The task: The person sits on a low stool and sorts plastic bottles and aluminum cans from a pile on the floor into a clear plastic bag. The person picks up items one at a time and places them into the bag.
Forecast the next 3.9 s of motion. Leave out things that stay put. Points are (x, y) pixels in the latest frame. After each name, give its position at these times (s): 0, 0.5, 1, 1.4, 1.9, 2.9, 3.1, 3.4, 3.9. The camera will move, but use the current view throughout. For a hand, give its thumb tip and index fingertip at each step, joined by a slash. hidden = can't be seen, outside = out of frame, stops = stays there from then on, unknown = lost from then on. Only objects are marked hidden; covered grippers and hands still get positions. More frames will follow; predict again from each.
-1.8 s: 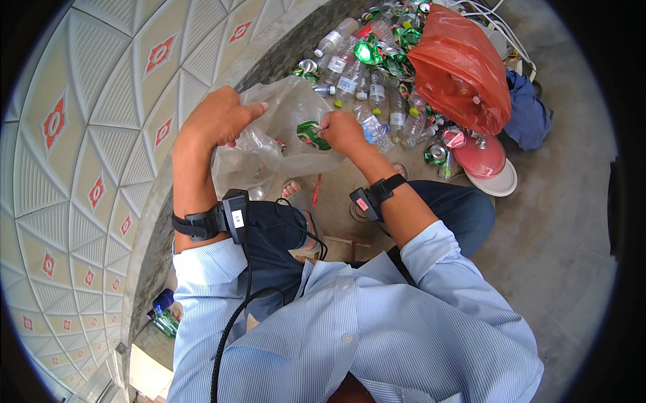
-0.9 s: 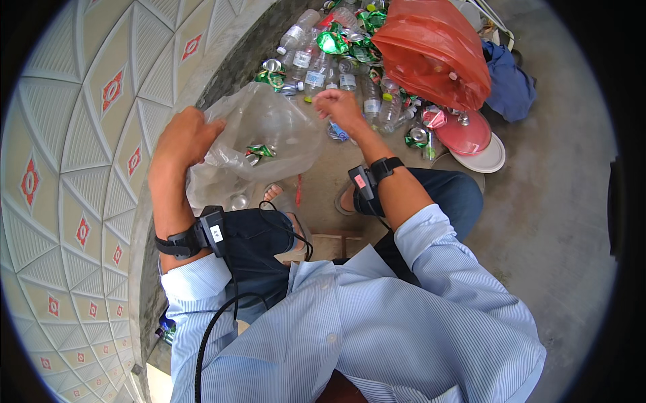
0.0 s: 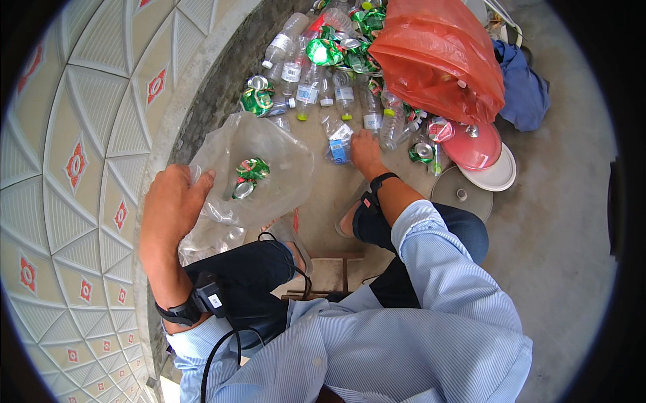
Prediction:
red plastic bag: (440, 58) (440, 58) (440, 58) (440, 58) (458, 44) (451, 48) (465, 44) (452, 53) (450, 59)
crushed green can: (252, 169) (251, 181) (253, 185) (254, 182) (250, 179) (249, 177) (249, 179) (249, 182) (252, 199)
crumpled bottle with blue label: (340, 150) (355, 129) (445, 130) (442, 116) (464, 48) hidden hidden hidden hidden
left hand: (210, 177)/(185, 196) (213, 167)/(191, 175) (219, 159)/(201, 167) (221, 160)/(202, 162) (220, 166)/(200, 174) (219, 165)/(196, 172) (217, 163)/(195, 170) (216, 163)/(195, 166) (199, 150)/(186, 152)
right hand: (355, 147)/(355, 139) (349, 123)/(356, 128) (444, 110)/(438, 115) (449, 110)/(444, 112) (472, 41)/(462, 39) (485, 26)/(477, 25) (494, 19)/(485, 16) (457, 41)/(448, 40) (286, 242)/(265, 216)

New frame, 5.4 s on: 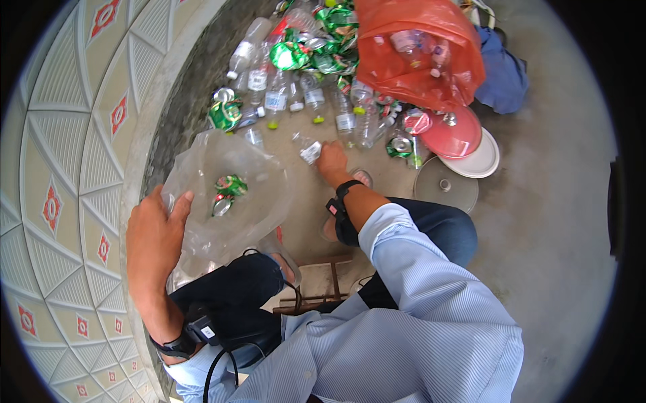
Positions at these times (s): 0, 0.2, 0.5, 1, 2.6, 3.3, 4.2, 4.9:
clear plastic bag: (228, 196) (226, 200) (229, 206) (236, 215) (230, 198) (231, 211) (231, 201) (233, 186)
crushed green can: (231, 185) (231, 190) (230, 204) hidden hidden (230, 211) hidden (237, 177)
clear bottle with white label: (312, 153) (312, 157) (316, 135) (278, 115) (386, 90) (415, 42) (421, 50) hidden
left hand: (188, 194)/(165, 195) (187, 196)/(166, 195) (184, 192)/(166, 190) (213, 167)/(199, 168) (187, 172)/(181, 160) (186, 205)/(177, 185) (186, 176)/(180, 160) (183, 199)/(178, 175)
right hand: (320, 158)/(325, 147) (312, 160)/(321, 152) (311, 134)/(318, 130) (282, 113)/(279, 110) (426, 106)/(420, 111) (424, 53)/(417, 55) (456, 107)/(448, 97) (411, 152)/(415, 142)

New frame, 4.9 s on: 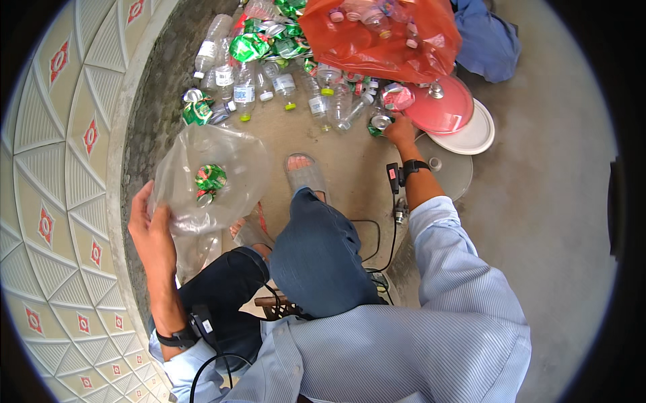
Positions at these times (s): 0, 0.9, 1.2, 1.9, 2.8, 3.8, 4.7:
dented green can: (381, 124) (292, 105) (244, 161) (194, 201) hidden hidden hidden
crushed red can: (397, 97) (397, 97) (397, 97) (397, 97) (394, 96) (362, 113) (320, 121)
left hand: (162, 206)/(154, 183) (181, 202)/(186, 196) (175, 202)/(181, 195) (154, 199)/(161, 193) (166, 196)/(169, 186) (166, 198)/(169, 187) (177, 199)/(182, 193)
right hand: (389, 127)/(393, 117) (301, 103)/(309, 103) (252, 151)/(259, 151) (240, 158)/(234, 140) (399, 101)/(415, 91) (358, 119)/(376, 113) (323, 122)/(331, 111)

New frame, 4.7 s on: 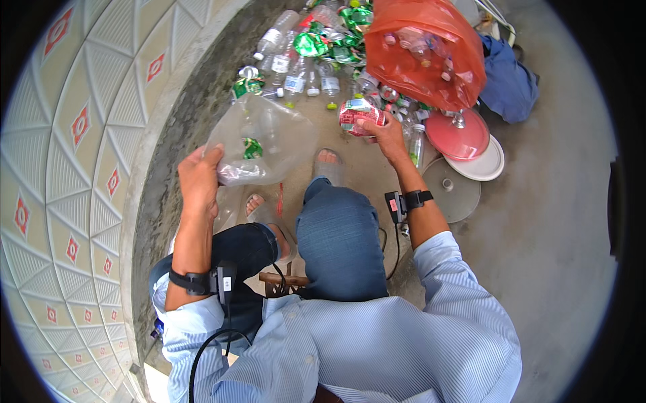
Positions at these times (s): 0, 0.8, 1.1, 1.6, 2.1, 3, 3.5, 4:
clear plastic bag: (256, 146) (249, 147) (248, 150) (221, 152) (225, 144) (243, 131) (245, 132) (248, 127)
crushed red can: (361, 118) (276, 144) (203, 174) (208, 174) (245, 153) (298, 126) (304, 125) (306, 107)
small clear bottle with white cap: (416, 146) (416, 146) (416, 146) (416, 146) (416, 146) (416, 144) (387, 154) (376, 156)
left hand: (220, 147)/(225, 145) (209, 153)/(213, 150) (200, 158)/(200, 151) (158, 146)/(125, 158) (180, 162)/(168, 147) (194, 139)/(193, 132) (200, 137)/(200, 129) (203, 134)/(205, 127)
right hand: (361, 122)/(368, 116) (273, 155)/(266, 131) (290, 130)/(297, 108) (272, 134)/(273, 133) (285, 136)/(278, 131) (411, 156)/(423, 155) (395, 163)/(400, 162) (384, 174)/(387, 169)

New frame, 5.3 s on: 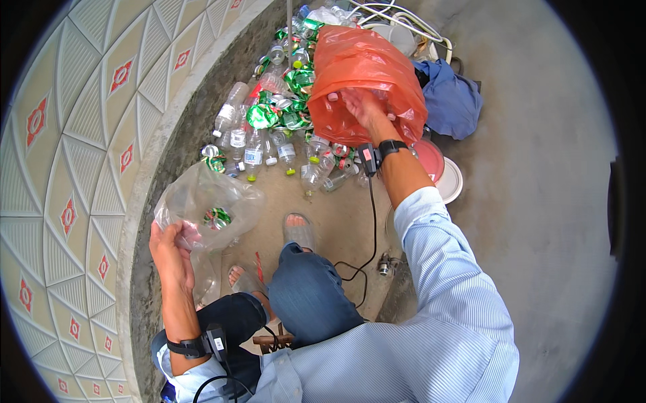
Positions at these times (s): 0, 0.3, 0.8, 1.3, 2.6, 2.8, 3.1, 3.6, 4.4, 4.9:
clear plastic bag: (208, 212) (204, 213) (200, 224) (200, 223) (204, 220) (205, 221) (204, 224) (208, 229) (209, 226) (214, 225)
flattened green can: hidden hidden hidden hidden (319, 184) (332, 183) (323, 186) (254, 186) (223, 224) hidden
left hand: (176, 224)/(174, 215) (173, 225)/(171, 216) (155, 236)/(155, 228) (154, 239)/(154, 230) (162, 236)/(161, 225) (162, 234)/(164, 225) (172, 230)/(170, 226) (181, 231)/(184, 229) (175, 229)/(180, 233) (175, 228)/(178, 229)
right hand: (359, 83)/(351, 85) (350, 102)/(348, 96) (338, 192)/(337, 194) (339, 157)/(350, 152) (322, 173)/(320, 176) (337, 181)/(333, 182) (330, 188)/(328, 187) (263, 191)/(260, 181) (317, 200)/(316, 188) (360, 197)/(365, 190)

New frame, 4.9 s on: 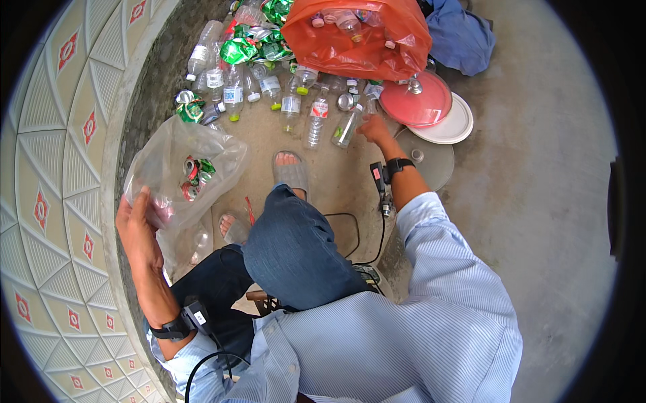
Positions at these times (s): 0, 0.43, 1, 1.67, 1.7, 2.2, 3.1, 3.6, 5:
clear plastic bag: (186, 176) (183, 175) (180, 180) (177, 186) (177, 186) (177, 189) (187, 179) (190, 176) (196, 168)
green can with silver base: (346, 102) (346, 102) (343, 110) (259, 114) (252, 115) (195, 165) (183, 188) hidden hidden
small clear bottle with white cap: (347, 126) (347, 126) (347, 126) (347, 126) (347, 126) (347, 126) (347, 126) (341, 125) (384, 50)
left hand: (144, 188)/(148, 189) (139, 189)/(143, 188) (140, 191)/(144, 188) (139, 191)/(145, 196) (141, 191)/(146, 196) (148, 187)/(153, 187) (136, 188)/(138, 193) (145, 185)/(149, 186) (159, 162)/(163, 167)
right hand: (356, 131)/(362, 123) (351, 103)/(362, 95) (352, 112)/(355, 100) (284, 116)/(278, 101) (279, 115)/(271, 101) (218, 159)/(209, 141) (348, 136)/(354, 141) (341, 139)/(351, 133) (362, 57)/(360, 59)

